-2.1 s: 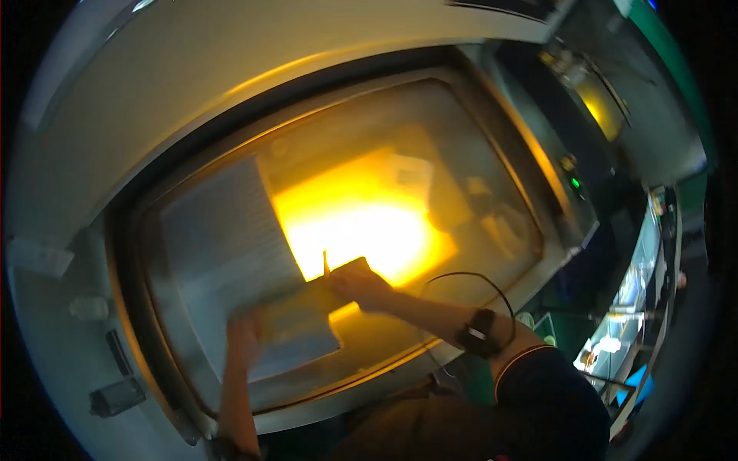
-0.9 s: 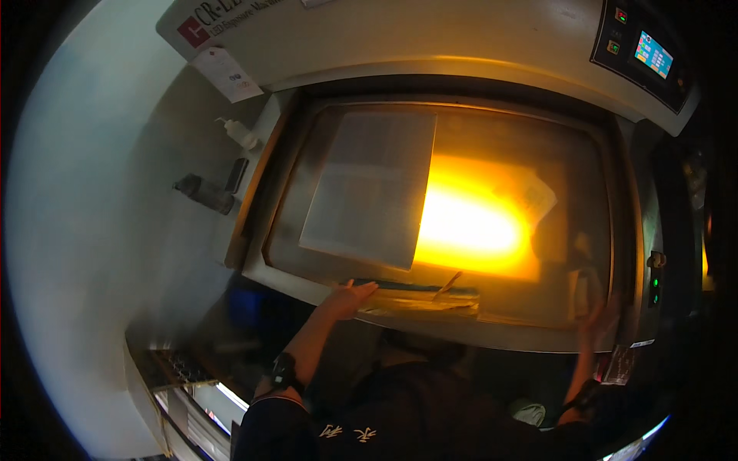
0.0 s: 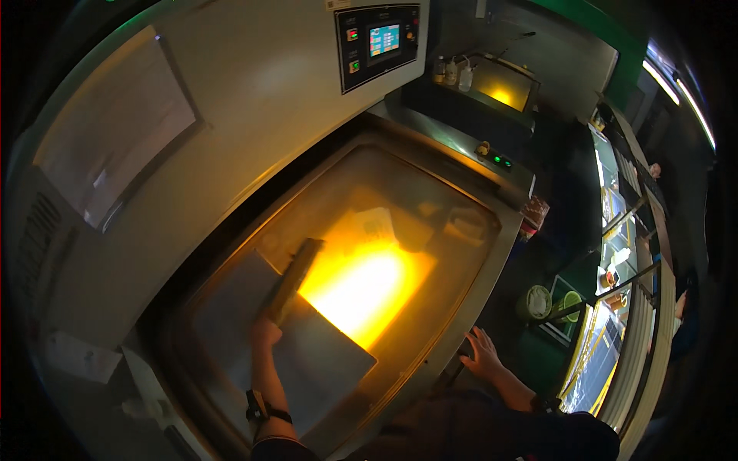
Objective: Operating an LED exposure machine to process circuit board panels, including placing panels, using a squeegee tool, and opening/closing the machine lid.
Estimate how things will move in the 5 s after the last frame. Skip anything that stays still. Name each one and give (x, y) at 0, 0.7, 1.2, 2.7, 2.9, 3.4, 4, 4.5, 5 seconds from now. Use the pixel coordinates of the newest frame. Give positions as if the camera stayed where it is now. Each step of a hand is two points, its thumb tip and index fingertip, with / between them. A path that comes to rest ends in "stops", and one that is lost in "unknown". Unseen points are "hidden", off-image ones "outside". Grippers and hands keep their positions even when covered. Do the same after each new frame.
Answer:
yellow squeegee: (292, 284) (391, 371) (430, 319) stops
sliding glass exposure tray: (340, 288) (310, 296) (296, 277) hidden hidden hidden hidden hidden hidden
hinged exposure lid with black handle: hidden hidden hidden (323, 363) (328, 384) (556, 392) (596, 426) stops
dark circuit board panel: hidden hidden hidden (337, 364) (346, 347) (359, 319) (355, 295) (439, 344) (605, 360)
dark circuit board panel: hidden hidden hidden (271, 405) (271, 405) (271, 405) (266, 375) (263, 380) (319, 364)
left hand: (276, 328)/(268, 310) (392, 405)/(374, 391) (454, 423)/(429, 428) outside outside outside (278, 424)/(252, 428) (287, 412)/(260, 404) (324, 399)/(298, 385)
right hand: (462, 361)/(469, 333) (423, 338)/(404, 335) (459, 291)/(438, 286) (452, 396)/(470, 373) (460, 398)/(470, 382) (400, 323)/(394, 301) (403, 304)/(422, 276) (474, 371)/(477, 369) (568, 394)/(558, 395)

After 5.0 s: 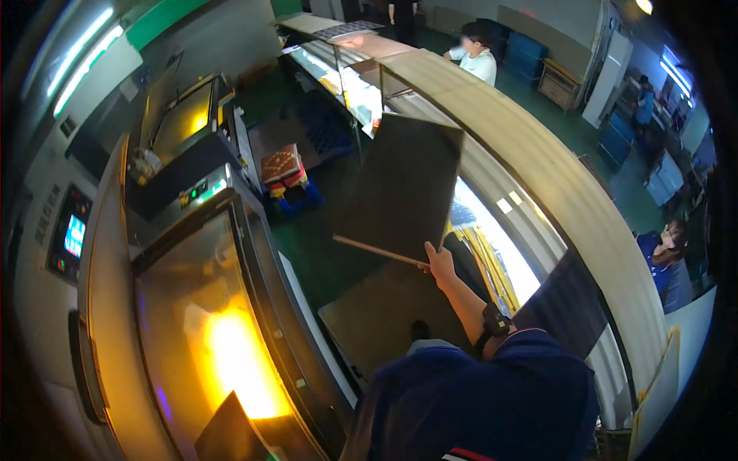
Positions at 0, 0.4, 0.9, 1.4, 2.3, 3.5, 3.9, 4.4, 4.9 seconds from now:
dark circuit board panel: (404, 190) (436, 152) (438, 139) stops
dark circuit board panel: (233, 436) (257, 317) (403, 252) (535, 311) (555, 327) (559, 312) stops
dark blue patterned circuit panel: (565, 305) (565, 305) (565, 305) (565, 305) (544, 312) hidden hidden hidden hidden
left hand: (277, 449)/(257, 456) (279, 378)/(275, 375) (349, 320)/(349, 308) (406, 356)/(410, 345) (430, 400)/(421, 390) (328, 405)/(308, 392) (318, 403)/(306, 386) (326, 411)/(312, 394) (316, 408)/(311, 394)
right hand: (425, 242)/(423, 251) (453, 199)/(451, 197) (443, 295)/(444, 305) (544, 356)/(540, 362) (571, 356)/(559, 353) (427, 406)/(425, 401) (420, 402)/(418, 397) (440, 399)/(436, 394) (458, 382)/(451, 378)

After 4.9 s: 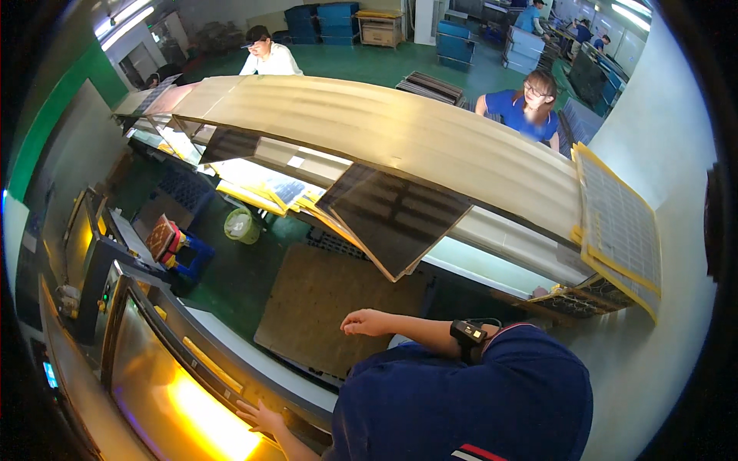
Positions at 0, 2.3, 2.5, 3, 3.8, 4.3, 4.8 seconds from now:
hinged exposure lid with black handle: (72, 375) (72, 375) (72, 375) (72, 375) (187, 457) (204, 442) (208, 429)
gray film-covered circuit panel: hidden (229, 399) outside outside outside stops
left hand: (272, 414)/(260, 403) (273, 449)/(266, 445) outside (294, 458)/outside (236, 399)/(224, 392) (250, 446)/(253, 460) (260, 449)/outside
right hand: (346, 329)/(343, 329) (338, 309)/(331, 308) (304, 353)/(299, 353) (153, 431)/(127, 410) (179, 378)/(172, 377) (249, 359)/(242, 353) (250, 343)/(255, 343)

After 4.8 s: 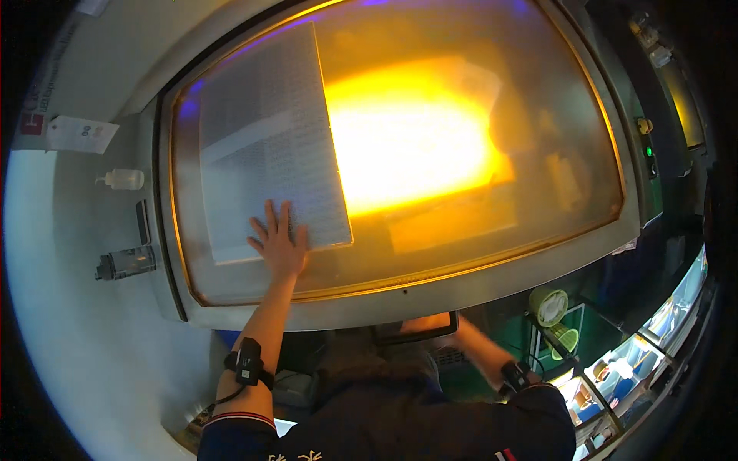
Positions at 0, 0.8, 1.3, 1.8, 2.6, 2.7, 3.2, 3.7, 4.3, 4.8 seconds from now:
yellow squeegee: hidden (491, 300) (565, 292) (305, 296) (243, 67) (250, 74) (298, 284) (330, 247) (303, 40) (312, 112)
hinged exposure lid with black handle: (386, 144) (361, 144) stops
left hand: (302, 228)/(284, 204) (316, 213)/(296, 190) (312, 215)/(289, 192) (262, 309)/(264, 279) (205, 89)/(214, 67) (204, 104)/(212, 81) (242, 286)/(256, 256) (284, 270)/(279, 229) (250, 58)/(264, 37) (255, 146)/(266, 112)
right hand: (417, 336)/(414, 335) (498, 330)/(500, 323) (545, 357)/(556, 347) (361, 297)/(339, 276) (292, 60)/(268, 52) (288, 60)/(264, 51) (357, 273)/(326, 248) (396, 241)/(363, 217) (353, 24)/(329, 14) (370, 103)/(343, 89)

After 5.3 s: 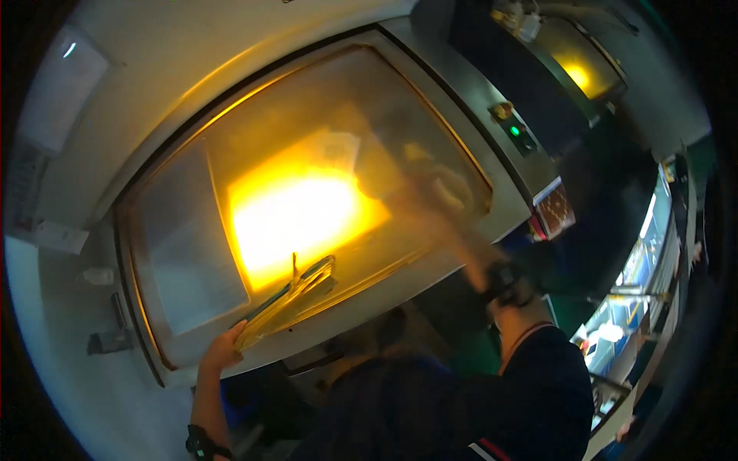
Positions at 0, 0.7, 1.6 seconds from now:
yellow squeegee: (286, 304) (292, 305) (198, 150)
left hand: (241, 360)/(243, 324) (260, 351)/(253, 317) (176, 178)/(179, 159)
right hand: (394, 195)/(399, 175) (383, 189)/(383, 169) (236, 128)/(218, 124)

